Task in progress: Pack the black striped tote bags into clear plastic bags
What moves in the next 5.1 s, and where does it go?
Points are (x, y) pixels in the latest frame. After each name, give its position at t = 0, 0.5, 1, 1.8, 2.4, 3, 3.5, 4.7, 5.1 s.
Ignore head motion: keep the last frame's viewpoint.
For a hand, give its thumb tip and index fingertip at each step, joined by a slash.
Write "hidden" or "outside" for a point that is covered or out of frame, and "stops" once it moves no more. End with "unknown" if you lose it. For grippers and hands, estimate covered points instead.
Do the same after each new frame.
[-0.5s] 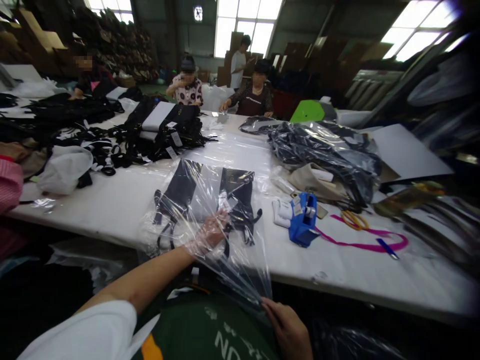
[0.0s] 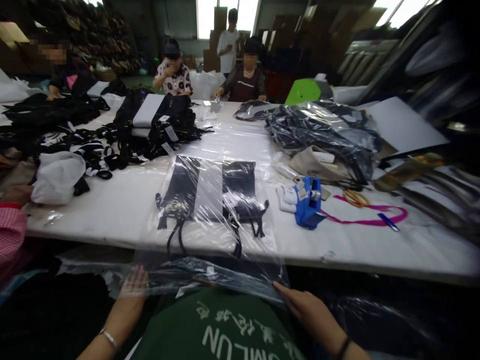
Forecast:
clear plastic bag: (211, 222) (210, 216) (203, 215) (210, 217) (207, 211) stops
white barcode label: (287, 198) (287, 198) (287, 198) (297, 180) (220, 214) (233, 215) (235, 218) (229, 215) (224, 196)
left hand: (146, 297)/(150, 278) (204, 184)/(199, 172) (200, 189)/(194, 178) (199, 186)/(194, 177) (217, 205)/(219, 212) (233, 228)/(236, 221) (223, 211)/(224, 214) (225, 214)/(238, 219) (202, 191)/(205, 190)
right hand: (288, 299)/(272, 285) (238, 187)/(247, 173) (223, 193)/(230, 184) (293, 184)/(290, 179) (231, 224)/(233, 205) (236, 228)/(234, 229) (240, 232)/(236, 230) (237, 212)/(235, 215) (222, 195)/(224, 201)

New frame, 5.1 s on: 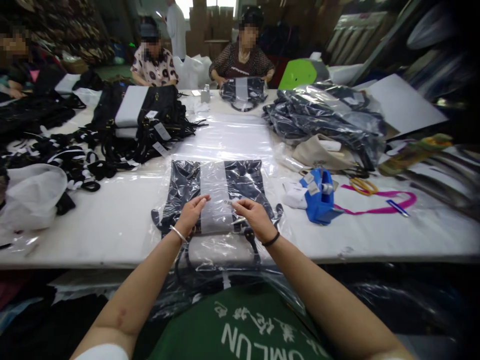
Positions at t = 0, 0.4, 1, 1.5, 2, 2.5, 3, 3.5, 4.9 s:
black striped tote bag: (215, 195) (215, 195) (215, 195) (215, 195) (215, 195) (211, 196) (221, 120) (222, 180) (218, 180)
clear plastic bag: (216, 222) (216, 222) (216, 222) (216, 222) (216, 222) (211, 220) (237, 160) (220, 204) (219, 212)
white barcode label: (234, 204) (193, 169) (185, 173) (186, 174) (186, 170) (186, 170) hidden hidden hidden
left hand: (207, 199)/(209, 196) (190, 189)/(184, 178) (190, 190)/(180, 177) (182, 189)/(180, 178) (159, 200)/(156, 193) unknown
right hand: (232, 203)/(233, 208) (197, 168)/(199, 173) (189, 172)/(191, 174) (182, 185)/(182, 175) (205, 204)/(206, 190) (214, 214)/(219, 198) unknown

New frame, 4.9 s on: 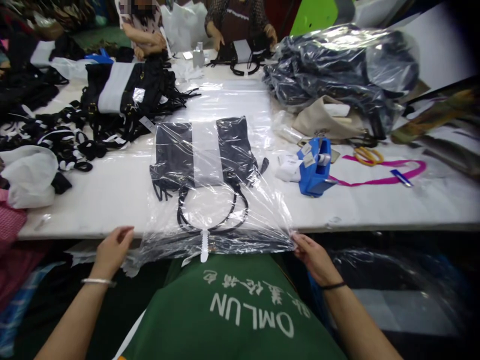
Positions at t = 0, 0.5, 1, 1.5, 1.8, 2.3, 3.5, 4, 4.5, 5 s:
clear plastic bag: (210, 187) (202, 184) (199, 179) (202, 176) (204, 175) (205, 175) (207, 177) (202, 174) stops
left hand: (142, 232)/(139, 229) (227, 234)/(239, 223) (149, 240)/(145, 239) (178, 212)/(180, 211) (199, 189)/(200, 190) (207, 186)/(205, 188) (207, 181)/(201, 187) stops
right hand: (293, 236)/(292, 236) (245, 184)/(244, 195) (184, 194)/(193, 178) (183, 195)/(188, 180) (189, 204)/(190, 193) (207, 193)/(199, 196) (222, 184)/(220, 174) (343, 173)/(329, 176) (339, 187)/(330, 189) (337, 192)/(349, 185)

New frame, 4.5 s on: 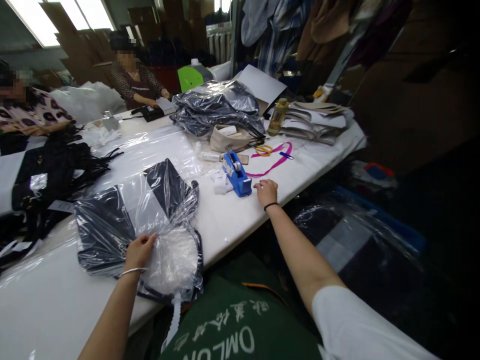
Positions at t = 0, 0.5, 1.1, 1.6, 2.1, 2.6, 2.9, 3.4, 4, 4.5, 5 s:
black striped tote bag: (139, 211) (139, 211) (139, 211) (139, 211) (139, 211) (137, 212) (126, 224) (118, 230) (121, 247) (119, 255) (120, 252)
clear plastic bag: (148, 228) (150, 227) (149, 230) (149, 229) (151, 231) (152, 232) (122, 253) (112, 260) (103, 279) (112, 264) (104, 282)
left hand: (157, 235)/(153, 244) (156, 235)/(153, 244) (156, 235)/(155, 242) (157, 236)/(156, 243) (158, 238)/(157, 244) (157, 240)/(155, 248) (112, 270)/(109, 274) (175, 240)/(177, 229) (181, 243)/(174, 232) (176, 240)/(178, 229) (177, 237)/(180, 231)
right hand: (256, 184)/(252, 187) (254, 189)/(259, 180) (162, 244)/(157, 224) (159, 236)/(167, 232) (166, 233)/(174, 230) (188, 226)/(196, 228) (154, 303)/(147, 307) (197, 219)/(197, 216) (192, 220)/(192, 217) (181, 233)/(182, 228) (183, 235)/(184, 236)

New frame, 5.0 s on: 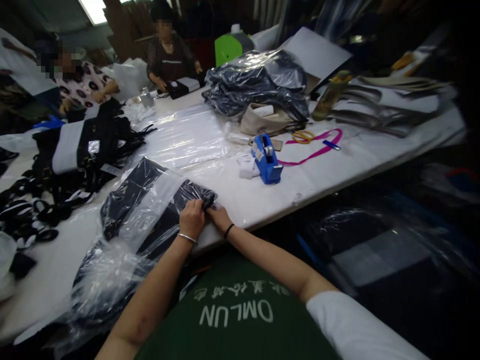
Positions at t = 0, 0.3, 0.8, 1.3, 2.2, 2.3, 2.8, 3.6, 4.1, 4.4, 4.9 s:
black striped tote bag: (152, 212) (154, 211) (157, 210) (153, 212) (156, 209) (155, 212) (155, 211) (156, 211) (167, 224) (153, 218) (152, 219)
clear plastic bag: (139, 233) (140, 233) (144, 231) (147, 223) (143, 228) (142, 232) (142, 230) (143, 230) (149, 237) (136, 238) (149, 210)
left hand: (199, 210)/(203, 205) (204, 214)/(207, 205) (209, 215)/(208, 204) (211, 214)/(216, 209) (211, 214)/(213, 206) (211, 213)/(213, 206) (211, 213)/(212, 206) (202, 219)/(206, 207) (219, 248)/(225, 243) (208, 249)/(212, 245) (125, 265)/(138, 252)
right hand: (204, 209)/(205, 210) (208, 207)/(207, 208) (210, 199)/(210, 200) (259, 179)/(256, 181) (281, 183)/(283, 186) (277, 188)/(280, 191) (214, 209)/(221, 214) (204, 208)/(205, 204) (193, 190)/(197, 197) (175, 190)/(180, 186) (162, 241)/(165, 241)

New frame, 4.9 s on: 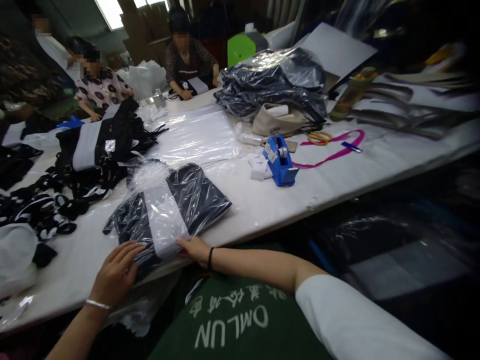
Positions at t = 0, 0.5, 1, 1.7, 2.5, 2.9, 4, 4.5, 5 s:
black striped tote bag: (165, 217) (160, 223) (150, 226) (147, 226) (149, 227) (147, 229) (150, 225) (147, 227) (143, 227)
clear plastic bag: (163, 208) (159, 215) (151, 217) (149, 217) (150, 218) (148, 220) (150, 216) (148, 219) (145, 218)
left hand: (140, 261)/(152, 249) (189, 243)/(191, 226) (199, 246)/(203, 230) (207, 248)/(203, 228) (201, 242)/(206, 227) (203, 244)/(213, 230) (206, 244)/(212, 233) (204, 242)/(211, 232) (180, 217)/(182, 206)
right hand: (175, 239)/(177, 239) (215, 203)/(216, 202) (205, 221)/(207, 214) (196, 224)/(199, 227) (202, 219)/(210, 226) (235, 203)/(234, 204) (254, 199)/(257, 204) (210, 228)/(217, 225) (187, 211)/(185, 211)

